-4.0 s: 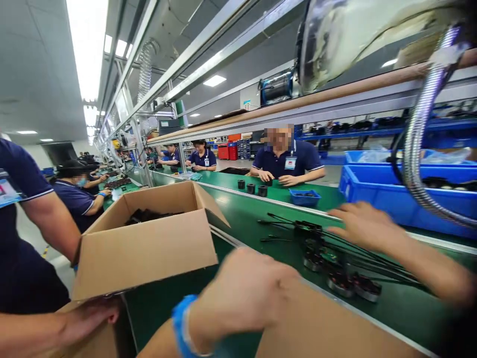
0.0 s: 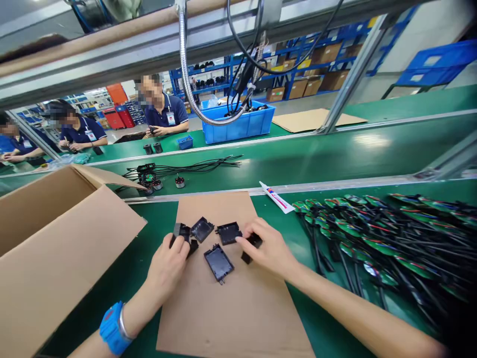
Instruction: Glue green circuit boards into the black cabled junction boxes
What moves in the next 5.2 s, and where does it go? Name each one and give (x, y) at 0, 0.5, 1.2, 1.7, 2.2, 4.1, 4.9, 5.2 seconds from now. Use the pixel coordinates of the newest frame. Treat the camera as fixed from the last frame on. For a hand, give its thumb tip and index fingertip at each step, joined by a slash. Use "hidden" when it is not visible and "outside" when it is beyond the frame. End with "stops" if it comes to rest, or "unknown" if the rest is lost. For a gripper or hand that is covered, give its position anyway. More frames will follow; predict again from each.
black plastic junction box shell: (188, 246) (189, 256) (192, 257) (185, 233) (220, 224) stops
black plastic junction box shell: (229, 233) (227, 233) (228, 230) (211, 246) (225, 259) stops
black plastic junction box shell: (251, 248) (246, 260) (231, 256) (229, 268) (240, 289) hidden hidden (229, 290)
black plastic junction box shell: (219, 263) (219, 263) (216, 269) (234, 287) (238, 312) hidden hidden hidden
left hand: (179, 254)/(185, 250) (193, 266)/(186, 255) (185, 247)/(177, 242) (178, 220)/(175, 222) (214, 212)/(207, 212) (269, 233)/(260, 222) outside unknown
right hand: (242, 242)/(248, 243) (242, 251)/(232, 244) (221, 260)/(225, 241) (234, 278)/(215, 254) (241, 302)/(226, 265) outside unknown

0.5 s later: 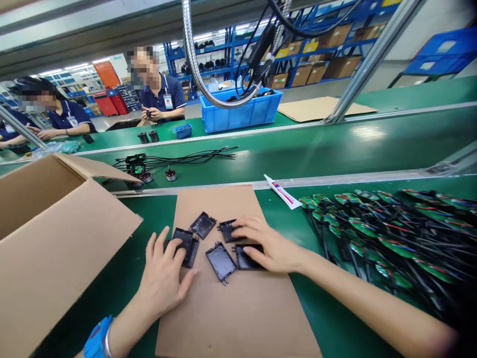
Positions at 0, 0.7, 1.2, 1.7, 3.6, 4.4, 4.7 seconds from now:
black plastic junction box shell: (188, 251) (191, 252) (184, 226) (220, 217) stops
black plastic junction box shell: (230, 231) (230, 227) (212, 243) (228, 257) stops
black plastic junction box shell: (249, 257) (232, 252) (230, 264) (243, 286) hidden hidden (231, 287)
black plastic junction box shell: (221, 262) (218, 269) (239, 289) (244, 318) hidden hidden hidden
left hand: (194, 268)/(187, 255) (185, 246)/(176, 241) (177, 216)/(173, 218) (216, 207)/(208, 207) (285, 238)/(272, 223) outside unknown
right hand: (248, 252)/(236, 243) (224, 260)/(228, 240) (238, 280)/(218, 253) (247, 307)/(230, 266) unknown

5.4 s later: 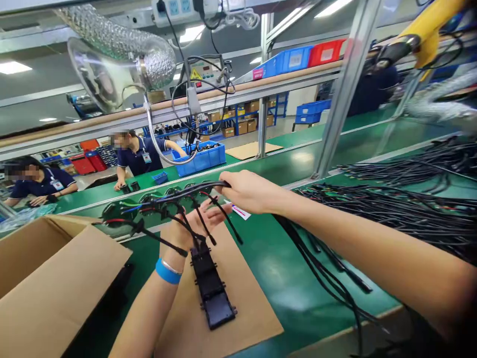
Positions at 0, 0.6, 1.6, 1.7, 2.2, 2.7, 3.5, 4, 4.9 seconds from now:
round green circuit board with cables: hidden hidden (194, 242) (188, 231) (192, 231) stops
round green circuit board with cables: hidden hidden (205, 274) (205, 274) (205, 274) (199, 244) stops
round green circuit board with cables: hidden hidden (210, 295) (210, 295) (210, 295) (210, 295) (210, 289) (201, 262) (199, 260)
round green circuit board with cables: hidden hidden (210, 307) (210, 307) (210, 307) (210, 307) (210, 307) (210, 307) (204, 280)
right hand: (219, 186)/(225, 191) (231, 210)/(225, 210) (203, 245)/(200, 237) (204, 231)/(203, 229) (208, 237)/(208, 239) (208, 247)/(204, 243) (210, 292)/(212, 279) (214, 265)/(208, 262) (222, 269)/(227, 275)

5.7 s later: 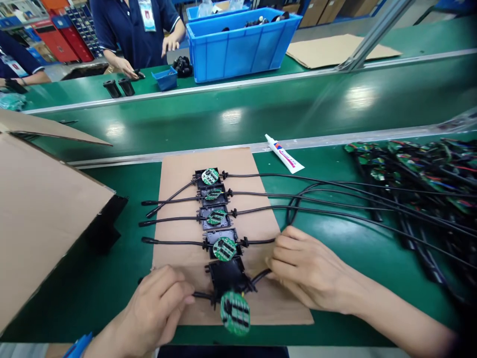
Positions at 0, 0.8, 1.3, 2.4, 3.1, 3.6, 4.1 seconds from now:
round green circuit board with cables: (235, 312) (233, 282) (225, 291) stops
white glue tube: (285, 155) (285, 155) (285, 155) (270, 153) (209, 149) (211, 146) (210, 150)
left hand: (184, 294)/(195, 293) (188, 282)/(190, 289) (193, 253)/(199, 232) (225, 185)/(228, 172) (200, 158)/(206, 177) (210, 205)/(214, 188) (209, 205)/(213, 188)
right hand: (270, 265)/(283, 279) (278, 263)/(289, 275) (275, 195)/(277, 201) (261, 152)/(269, 151) (196, 144)/(180, 141) (198, 138)/(200, 154) (194, 145)/(200, 160)

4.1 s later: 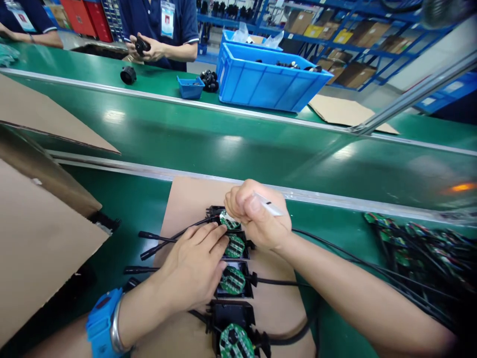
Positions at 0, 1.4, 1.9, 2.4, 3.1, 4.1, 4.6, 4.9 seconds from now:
white glue tube: (261, 207) (286, 208) (314, 216) (271, 230) (298, 238) (293, 278) (269, 275) (291, 295)
left hand: (226, 262)/(232, 237) (224, 262)/(229, 239) (224, 266)/(229, 243) (228, 306)/(245, 272) (227, 312)/(243, 275) (228, 354)/(242, 312) (226, 349)/(239, 315) (226, 356)/(237, 319)
right hand: (248, 200)/(242, 214) (289, 192)/(275, 210) (315, 193)/(296, 215) (259, 204)/(256, 228) (294, 213)/(291, 241) (291, 240)/(286, 273) (260, 245)/(264, 274) (284, 260)/(284, 292)

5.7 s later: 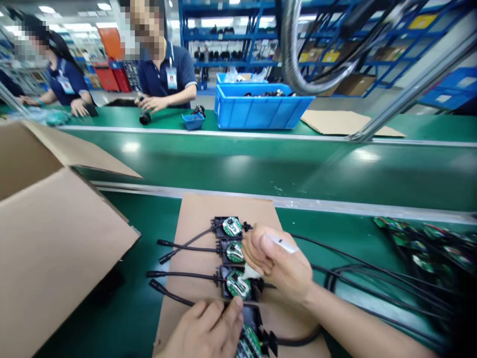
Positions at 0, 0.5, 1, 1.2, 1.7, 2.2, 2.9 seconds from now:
white glue tube: (268, 256) outside outside outside outside outside outside
right hand: (264, 235)/(268, 258) (354, 312)/(324, 343) (267, 351)/outside (250, 357)/outside outside outside outside

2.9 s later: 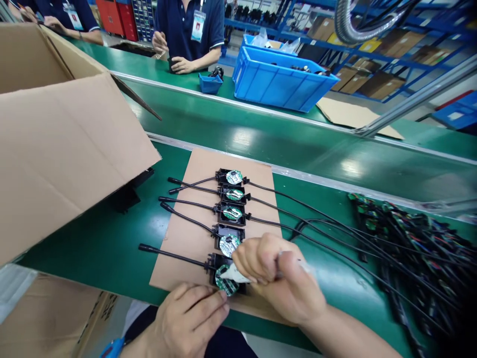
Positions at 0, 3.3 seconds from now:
white glue tube: (265, 271) (383, 199)
left hand: (212, 317)/(230, 307) (197, 271)/(207, 259)
right hand: (294, 253)/(277, 281) (325, 215)/(315, 219)

